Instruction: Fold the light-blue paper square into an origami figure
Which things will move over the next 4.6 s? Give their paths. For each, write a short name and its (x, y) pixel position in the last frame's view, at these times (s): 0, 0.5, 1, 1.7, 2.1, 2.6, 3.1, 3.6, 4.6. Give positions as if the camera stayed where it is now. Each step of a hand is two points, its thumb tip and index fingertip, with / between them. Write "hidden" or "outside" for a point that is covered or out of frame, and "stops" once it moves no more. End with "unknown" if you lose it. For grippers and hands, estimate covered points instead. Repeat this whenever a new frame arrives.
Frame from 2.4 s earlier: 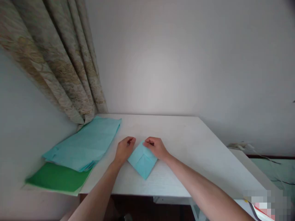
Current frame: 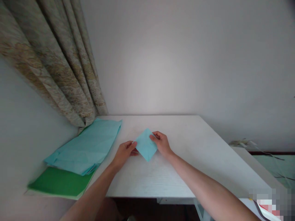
folded light-blue origami paper: (146, 145) (141, 144) (141, 143) (141, 139) (140, 140) (140, 157) (144, 150) (144, 153) (145, 151)
right hand: (150, 136)/(150, 137) (146, 145)/(142, 143) (151, 149)/(142, 147) (147, 139)/(148, 141) (149, 138)/(151, 129) (144, 144)/(144, 140) (147, 141)/(148, 138) (145, 144)/(147, 144) (146, 140)/(149, 137)

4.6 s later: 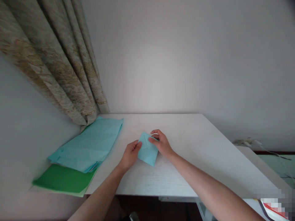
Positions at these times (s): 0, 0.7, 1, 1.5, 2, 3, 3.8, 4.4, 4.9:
folded light-blue origami paper: (147, 149) (146, 152) (146, 152) (145, 151) (146, 155) (146, 154) (150, 156) (147, 150) (146, 151)
left hand: (143, 142)/(143, 149) (143, 143)/(143, 145) (143, 143)/(141, 150) (140, 141)/(138, 139) (142, 142)/(141, 144) (142, 142)/(142, 141) (145, 144)/(146, 145) (141, 141)/(139, 148) (142, 142)/(141, 146)
right hand: (149, 138)/(151, 135) (147, 144)/(151, 146) (151, 136)/(155, 145) (148, 143)/(150, 146) (147, 144)/(154, 149) (148, 144)/(149, 146) (150, 136)/(157, 144) (147, 146)/(146, 146) (147, 143)/(150, 146)

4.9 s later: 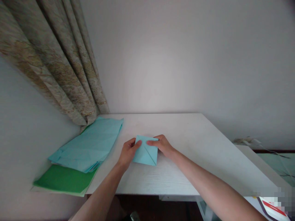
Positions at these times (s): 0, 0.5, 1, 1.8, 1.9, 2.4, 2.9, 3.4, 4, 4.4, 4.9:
folded light-blue origami paper: (146, 151) (146, 144) (136, 137) (147, 140) (146, 142) (146, 149) (143, 146) (145, 148) (146, 143) (146, 142) (146, 146)
left hand: (143, 141)/(141, 146) (143, 141)/(143, 138) (135, 135)/(133, 132) (136, 148)/(139, 142) (135, 147)/(138, 142) (145, 149)/(146, 141) (141, 141)/(148, 143) (144, 147)/(147, 154) (147, 150)/(143, 134) (145, 146)/(143, 135) (146, 144)/(145, 148)
right hand: (147, 143)/(151, 146) (146, 145)/(146, 145) (147, 142)/(147, 145) (155, 137)/(154, 137) (157, 139)/(155, 139) (154, 143)/(154, 145) (149, 142)/(149, 144) (148, 147)/(145, 139) (150, 138)/(153, 142) (149, 139)/(151, 141) (148, 141)/(150, 138)

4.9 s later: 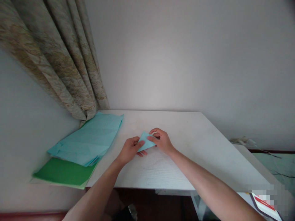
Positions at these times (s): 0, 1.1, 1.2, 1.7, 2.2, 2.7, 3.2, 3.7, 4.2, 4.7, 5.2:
left hand: (146, 141)/(145, 144) (146, 139)/(145, 142) (145, 138)/(145, 145) (140, 136)/(139, 147) (142, 137)/(145, 146) (142, 136)/(144, 143) (139, 136)/(140, 144) (146, 139)/(149, 142) (147, 141)/(151, 144) (143, 138)/(140, 148) (143, 137)/(141, 149)
right hand: (148, 137)/(150, 135) (151, 133)/(151, 143) (151, 133)/(151, 144) (144, 150)/(146, 154) (144, 149)/(146, 156) (152, 133)/(153, 145) (150, 139)/(146, 131) (151, 138)/(148, 140) (153, 132)/(153, 142) (152, 133)/(154, 145) (145, 142)/(146, 147)

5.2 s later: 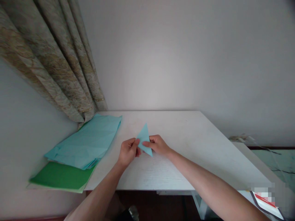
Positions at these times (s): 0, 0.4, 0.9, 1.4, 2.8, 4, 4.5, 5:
folded light-blue origami paper: (145, 141) (141, 137) (141, 133) (141, 137) (142, 140) (149, 144) (144, 137) (142, 135)
left hand: (141, 138)/(140, 150) (139, 139)/(137, 135) (145, 139)/(141, 131) (143, 139)/(144, 132) (138, 141)/(141, 136) (152, 150)/(150, 149) (147, 143)/(146, 148) (147, 144)/(146, 146)
right hand: (144, 143)/(145, 147) (144, 141)/(142, 145) (145, 142)/(140, 146) (143, 144)/(141, 139) (148, 141)/(143, 135) (149, 133)/(150, 137) (146, 137)/(147, 139) (148, 134)/(149, 136)

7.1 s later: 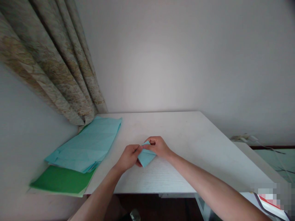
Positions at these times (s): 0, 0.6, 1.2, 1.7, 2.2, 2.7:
folded light-blue origami paper: (146, 154) (142, 151) (145, 157) (143, 151) (144, 140) (143, 144)
left hand: (146, 146)/(143, 157) (138, 143)/(136, 153) (142, 148)/(137, 158) (141, 149)/(135, 158) (142, 141)/(140, 150) (142, 146)/(137, 156)
right hand: (143, 147)/(145, 147) (143, 145)/(146, 149) (144, 143)/(152, 151) (144, 143)/(145, 145) (142, 147)/(142, 148) (147, 137)/(149, 142)

